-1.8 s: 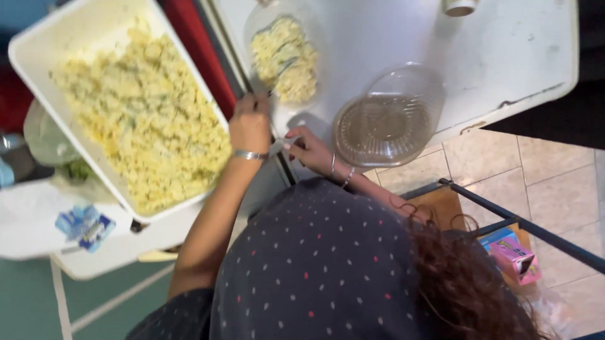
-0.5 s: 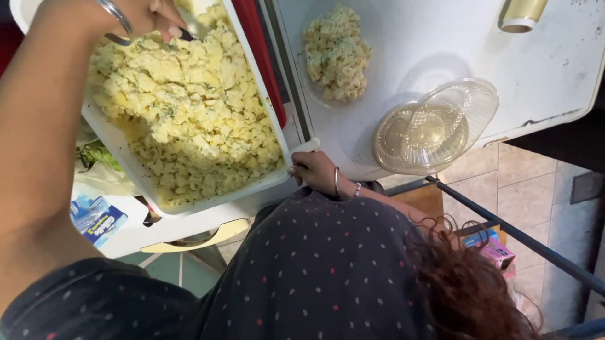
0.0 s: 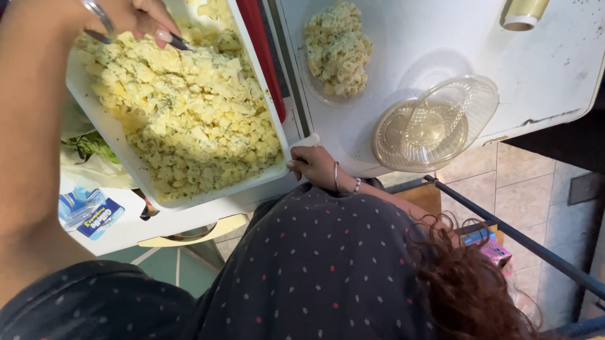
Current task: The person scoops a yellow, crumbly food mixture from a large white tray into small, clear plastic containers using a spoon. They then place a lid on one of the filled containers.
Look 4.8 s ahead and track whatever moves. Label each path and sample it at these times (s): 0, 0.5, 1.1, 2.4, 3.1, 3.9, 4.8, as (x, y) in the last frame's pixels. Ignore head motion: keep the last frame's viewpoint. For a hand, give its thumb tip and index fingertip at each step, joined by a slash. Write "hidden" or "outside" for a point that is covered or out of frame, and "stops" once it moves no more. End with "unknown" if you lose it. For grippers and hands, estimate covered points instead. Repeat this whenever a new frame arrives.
metal spoon with black handle: (189, 48) (168, 83) (215, 78) (357, 87) (366, 88) (342, 82) (343, 108)
left hand: (152, 30)/(182, 33) (129, 76)/(145, 70) (184, 82)/(197, 69) (343, 118)/(345, 104) (351, 113)/(354, 103) (320, 118)/(333, 97) (330, 128)/(334, 119)
right hand: (288, 162)/(302, 171) (287, 161)/(298, 172) (296, 164)/(302, 170) (373, 131)/(365, 126) (369, 108)/(360, 102) (370, 118)/(362, 100) (370, 112)/(359, 101)

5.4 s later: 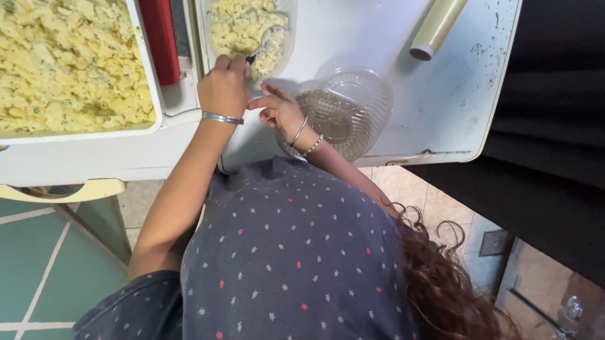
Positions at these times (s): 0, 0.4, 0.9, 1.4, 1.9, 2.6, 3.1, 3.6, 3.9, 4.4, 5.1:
metal spoon with black handle: (257, 53) (236, 42) (188, 45) outside outside outside outside outside outside outside outside
left hand: (235, 71)/(241, 71) (214, 65)/(221, 61) (171, 67)/(177, 78) outside outside outside outside outside outside outside (209, 4)/outside
right hand: (259, 101)/(259, 87) (261, 103)/(263, 88) (256, 114)/(258, 100) (184, 133)/(176, 120) (160, 109)/(167, 125) (185, 107)/(175, 113) (164, 106)/(168, 121) (164, 105)/(169, 122) (177, 103)/(171, 113) (194, 112)/(186, 127) (270, 122)/(257, 131)

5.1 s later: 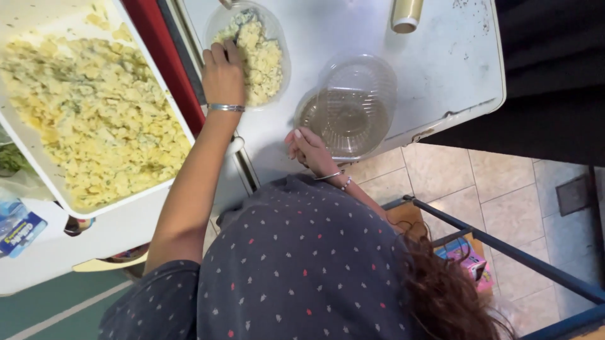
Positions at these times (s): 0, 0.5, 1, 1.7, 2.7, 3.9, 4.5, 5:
metal spoon with black handle: (236, 36) (245, 43) (256, 47) (246, 45) (128, 85) (98, 53) (45, 49) (172, 35)
left hand: (220, 55)/(226, 39) (228, 76)/(235, 52) (243, 74)/(247, 55) (223, 81)/(235, 55) (120, 111)/(123, 98) (59, 55)/(81, 47) (1, 44)/(18, 67) (152, 52)/(153, 63)
right hand: (296, 131)/(288, 143) (286, 127)/(282, 137) (277, 123)/(273, 136) (281, 125)/(278, 136) (277, 141)/(275, 150) (206, 161)/(213, 173) (202, 161)/(209, 164) (254, 153)/(251, 153)

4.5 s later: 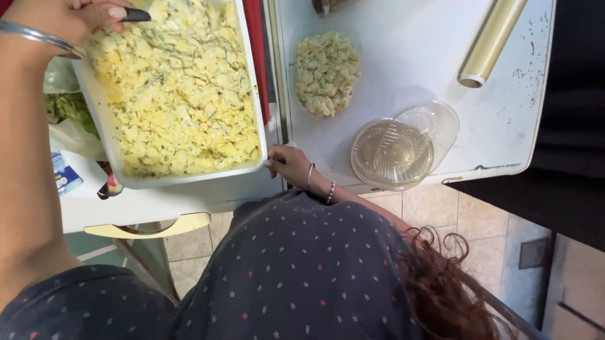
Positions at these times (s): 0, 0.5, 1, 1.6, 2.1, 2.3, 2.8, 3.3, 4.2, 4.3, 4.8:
metal spoon with black handle: (151, 16) (289, 43) (310, 56) (311, 59) (325, 72) (325, 81) (315, 78) (316, 67) (330, 44) (329, 44) (161, 69)
left hand: (113, 1)/(119, 26) (264, 53)/(263, 64) (290, 73)/(301, 64) (290, 89)/(295, 78) (310, 94)/(313, 82) (312, 101)/(317, 87) (296, 107)/(304, 94) (302, 88)/(307, 78) (324, 52)/(327, 46) (321, 51)/(321, 46) (140, 89)/(139, 79)
right hand: (263, 162)/(270, 167) (316, 168)/(311, 165) (339, 159)/(333, 159) (335, 166)/(329, 160) (330, 167)/(323, 163) (330, 169)/(324, 167) (338, 174)/(332, 166) (336, 160)/(328, 155) (341, 121)/(332, 122) (341, 123)/(332, 122) (330, 145)/(321, 147)

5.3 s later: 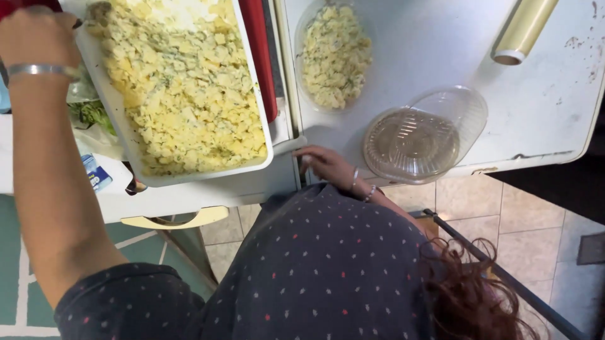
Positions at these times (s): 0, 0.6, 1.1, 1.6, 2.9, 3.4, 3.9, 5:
metal spoon with black handle: (83, 21) (143, 41) (139, 36) (140, 45) (331, 46) (312, 53) (307, 74) (316, 114)
left hand: (59, 38)/(72, 30) (117, 44)/(126, 44) (115, 33)/(125, 27) (121, 54)/(124, 43) (315, 70)/(329, 51) (297, 83)/(308, 62) (298, 102)/(303, 87) (303, 133)/(306, 123)
right hand: (304, 158)/(292, 156) (268, 160)/(264, 159) (267, 160)/(274, 160) (287, 156)/(288, 147) (346, 149)/(339, 143) (349, 150)/(341, 146) (352, 150)/(345, 147) (353, 154)/(346, 151)

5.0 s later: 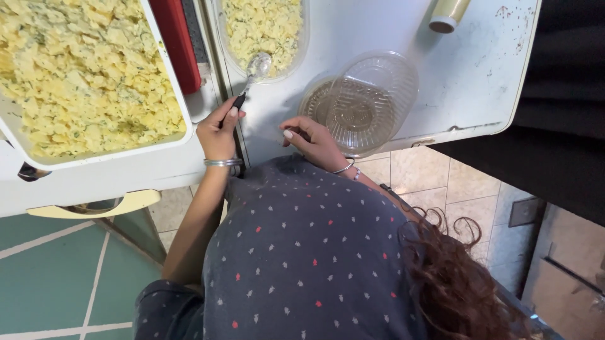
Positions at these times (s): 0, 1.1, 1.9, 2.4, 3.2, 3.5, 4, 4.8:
metal spoon with black handle: (247, 88) (245, 17) (233, 3) outside (255, 24) (260, 39) (237, 75) (253, 82)
clear oval plastic lid: (373, 98) (373, 98) (373, 98) (373, 98) (373, 98) (372, 101) (363, 109) (344, 143)
left hand: (234, 109)/(236, 97) (227, 40)/(232, 17) (218, 20)/(222, 16) (235, 6)/outside (237, 38)/(243, 30) (243, 54)/(251, 49) (224, 98)/(229, 90) (256, 119)/(227, 96)
right hand: (286, 132)/(279, 128) (291, 131)/(284, 128) (294, 133)/(287, 129) (297, 134)/(290, 132) (342, 162)/(335, 156) (383, 137)/(409, 121) (404, 114)/(408, 128) (384, 144)/(392, 129)

